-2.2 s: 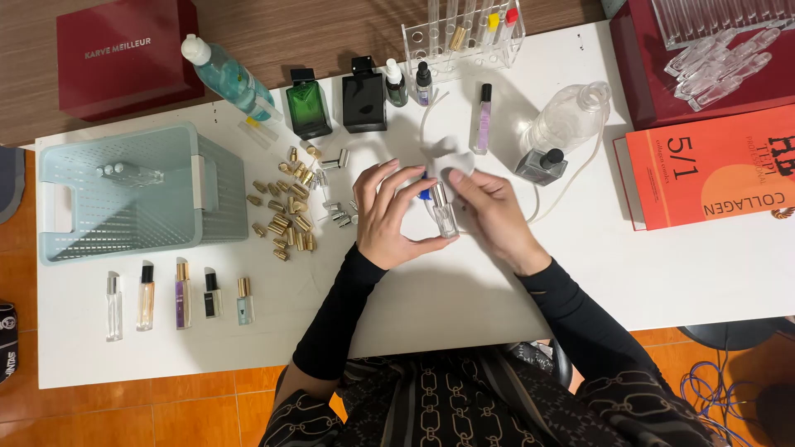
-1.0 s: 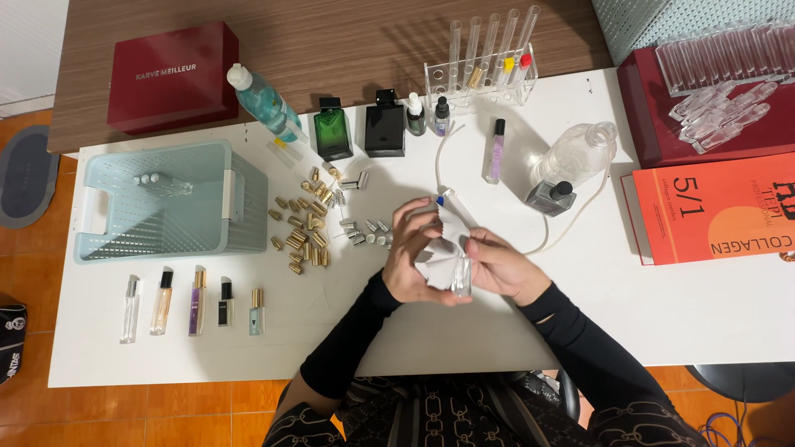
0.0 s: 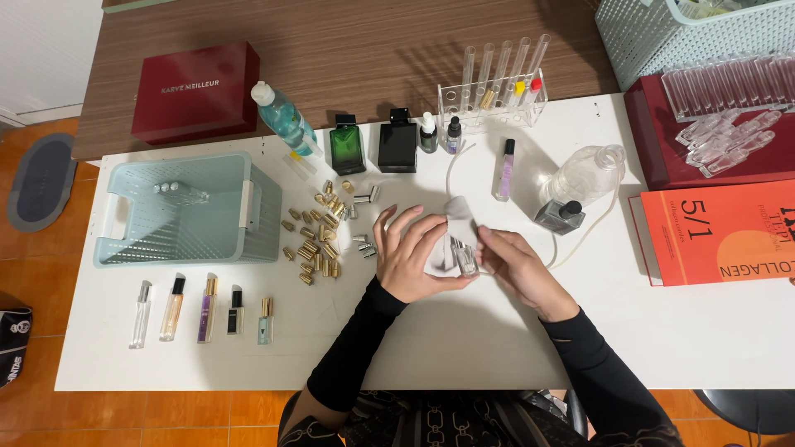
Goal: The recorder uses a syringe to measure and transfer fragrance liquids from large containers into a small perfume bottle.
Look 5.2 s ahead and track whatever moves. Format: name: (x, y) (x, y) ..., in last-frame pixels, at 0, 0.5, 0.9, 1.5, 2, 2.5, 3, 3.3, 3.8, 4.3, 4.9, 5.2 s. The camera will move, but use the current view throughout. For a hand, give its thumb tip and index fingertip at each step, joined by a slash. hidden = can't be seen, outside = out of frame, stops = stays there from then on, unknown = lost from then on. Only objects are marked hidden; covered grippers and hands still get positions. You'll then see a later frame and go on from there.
small clear glass perfume bottle with silver top: (462, 255) (468, 260) (461, 277) (469, 265) (468, 260) (470, 259) (473, 259) (472, 261) (469, 263) (473, 262) (474, 267) (471, 252)
white wiping tissue: (455, 230) (453, 235) (453, 242) (455, 229) (458, 230) (459, 224) (460, 224) (462, 227) (464, 227) (467, 226) (459, 243) (472, 233)
left hand: (471, 274)/(443, 226) (469, 277)/(447, 237) (473, 305)/(454, 234) (477, 289)/(448, 231) (477, 279)/(455, 230) (474, 278)/(454, 229) (478, 280)/(452, 236) (477, 275)/(458, 230) (480, 286)/(456, 231) (477, 278)/(453, 232) (477, 281)/(458, 236) (475, 268)/(456, 229)
right hand: (488, 230)/(472, 245) (466, 246)/(458, 249) (475, 246)/(455, 249) (473, 239)/(456, 240) (482, 232)/(462, 247) (476, 231)/(451, 242) (476, 232)/(453, 244) (474, 240)/(455, 241) (479, 238)/(459, 242) (481, 233)/(460, 245) (469, 251)/(453, 247) (479, 232)/(465, 239)

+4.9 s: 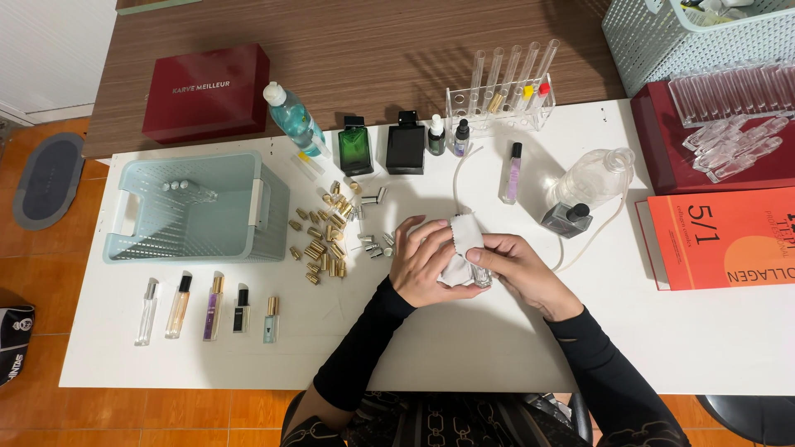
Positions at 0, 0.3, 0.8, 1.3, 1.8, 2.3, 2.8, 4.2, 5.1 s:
small clear glass perfume bottle with silver top: (478, 269) (475, 255) (473, 257) (475, 258) (479, 267) (481, 268) (476, 266) (474, 258) (463, 249)
white wiping tissue: (463, 246) (476, 236) (463, 250) (459, 245) (465, 245) (465, 251) (471, 247) (473, 236) (469, 232)
left hand: (481, 283)/(463, 239) (479, 271)/(461, 232) (474, 268)/(453, 238) (474, 271)/(456, 231) (479, 280)/(463, 235) (482, 284)/(465, 232) (480, 285)/(465, 233) (473, 277)/(466, 230) (468, 274)/(458, 227)
right hand: (474, 254)/(457, 250) (484, 235)/(469, 242) (475, 248)/(477, 228) (478, 241)/(493, 211) (478, 247)/(464, 248) (477, 247)/(461, 244) (481, 249)/(470, 246) (474, 250)/(468, 245) (475, 252)/(463, 225)

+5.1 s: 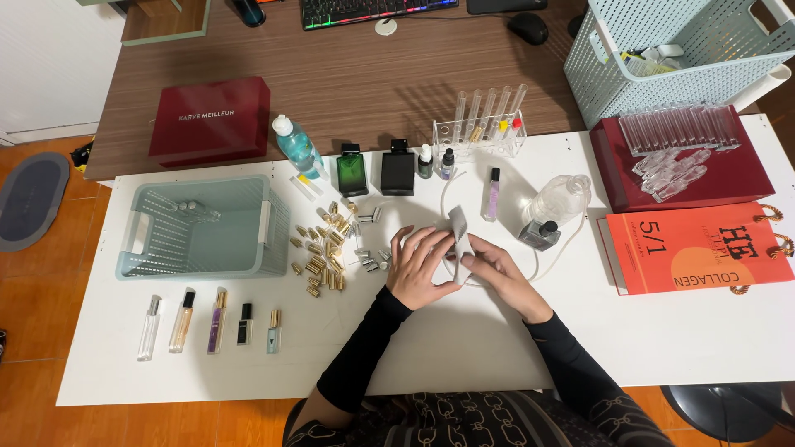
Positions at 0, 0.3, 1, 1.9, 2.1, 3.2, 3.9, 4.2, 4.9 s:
small clear glass perfume bottle with silver top: (455, 258) hidden hidden hidden hidden hidden hidden (445, 255) (433, 247)
white wiping tissue: (460, 242) (457, 245) (457, 250) (454, 256) (457, 260) (456, 255) (450, 262) (460, 267) (449, 255)
left hand: (459, 282)/(450, 237) (464, 280)/(449, 239) (466, 284)/(450, 241) (463, 283)/(452, 239) (468, 286)/(455, 240) (457, 279)/(445, 234) (457, 275)/(443, 237) (452, 278)/(434, 231) (446, 261)/(429, 220)
right hand: (466, 261)/(453, 236) (468, 254)/(453, 239) (465, 256)/(451, 242) (463, 259)/(457, 260) (470, 252)/(455, 253) (462, 261)/(447, 254) (459, 270)/(446, 262) (470, 270)/(456, 262) (454, 266)/(441, 250)

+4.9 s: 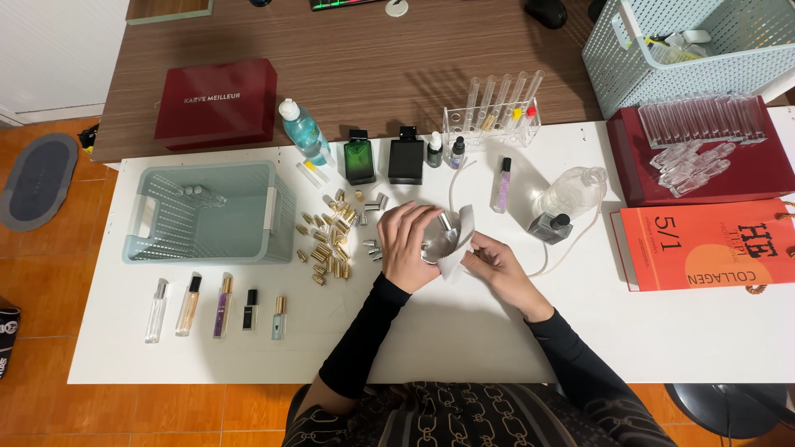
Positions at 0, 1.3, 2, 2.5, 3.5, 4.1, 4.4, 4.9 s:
small clear glass perfume bottle with silver top: (441, 237) (456, 249) (445, 242) (438, 243) (436, 240) (444, 237) stops
white wiping tissue: (457, 246) (465, 259) (457, 249) (455, 247) (451, 253) (452, 252) (462, 260) (459, 266)
left hand: (453, 251)/(438, 209) (467, 281)/(455, 226) (456, 253)/(449, 212) (453, 255)/(441, 211) (450, 253)/(439, 211) (459, 266)/(447, 217) (460, 277)/(462, 231) (458, 273)/(458, 230)
right hand: (462, 257)/(449, 240) (475, 259)/(459, 252) (461, 255)/(451, 241) (459, 256)/(447, 244) (467, 251)/(458, 255) (461, 247)/(448, 248) stops

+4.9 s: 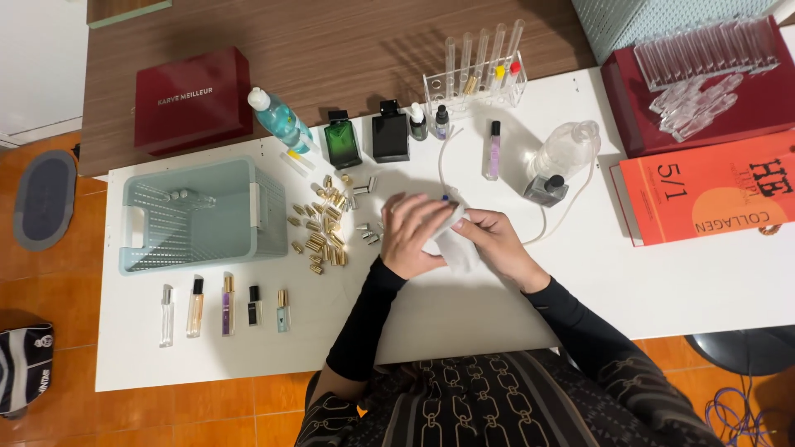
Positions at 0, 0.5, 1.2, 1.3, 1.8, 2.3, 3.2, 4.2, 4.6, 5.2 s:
small clear glass perfume bottle with silver top: (439, 217) (441, 216) (434, 218) (433, 218) (445, 227) (359, 237) (207, 213) hidden hidden hidden
white wiping tissue: (455, 243) (446, 233) (448, 233) (446, 227) (466, 220) (473, 232) (478, 232) (484, 233) (482, 231) (478, 228)
left hand: (456, 250)/(449, 207) (435, 234)/(433, 188) (465, 238)/(447, 198) (443, 219)/(428, 188) (453, 231)/(445, 212) (364, 233)/(353, 221) (207, 200)/(197, 193) (231, 219)/(229, 211) (221, 215)/(221, 213) (219, 211)/(221, 198)
right hand: (457, 223)/(444, 221) (456, 236)/(443, 223) (458, 222)/(461, 238) (450, 228)/(443, 229) (481, 204)/(460, 205) (492, 199)/(478, 211) (495, 200)/(480, 208) (501, 202)/(483, 208) (495, 205)/(488, 223) (483, 208)/(477, 232)

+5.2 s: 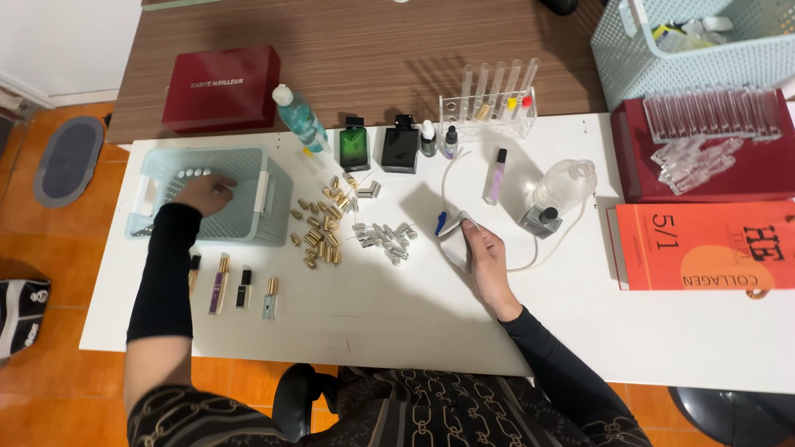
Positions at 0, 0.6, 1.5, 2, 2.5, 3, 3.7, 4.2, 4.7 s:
white wiping tissue: (455, 238) (621, 264) (706, 248) (661, 242) (665, 261) (662, 253) stops
clear plastic syringe: hidden (475, 217) (475, 217) (475, 217) (475, 217) (475, 217) (473, 203) (499, 215) (496, 209)
thin clear tubing with blue clamp: (517, 269) (517, 269) (520, 275) (520, 266) (466, 253) (456, 250) (448, 278) (406, 303) (400, 297)
left hand: (229, 196)/(233, 185) (411, 218)/(412, 209) (464, 180)/(457, 188) (454, 190)/(454, 185) (437, 204)/(436, 201) (429, 199)/(429, 192) (414, 207)/(416, 196) (404, 207)/(411, 193) (407, 211)/(409, 201)
right hand: (469, 225)/(461, 247) (633, 270)/(628, 254) (620, 264)/(628, 246) (625, 266)/(641, 245) (711, 270)/(709, 261) (566, 250)/(558, 230) (471, 213)/(474, 198) (499, 226)/(494, 197) (489, 225)/(494, 197)

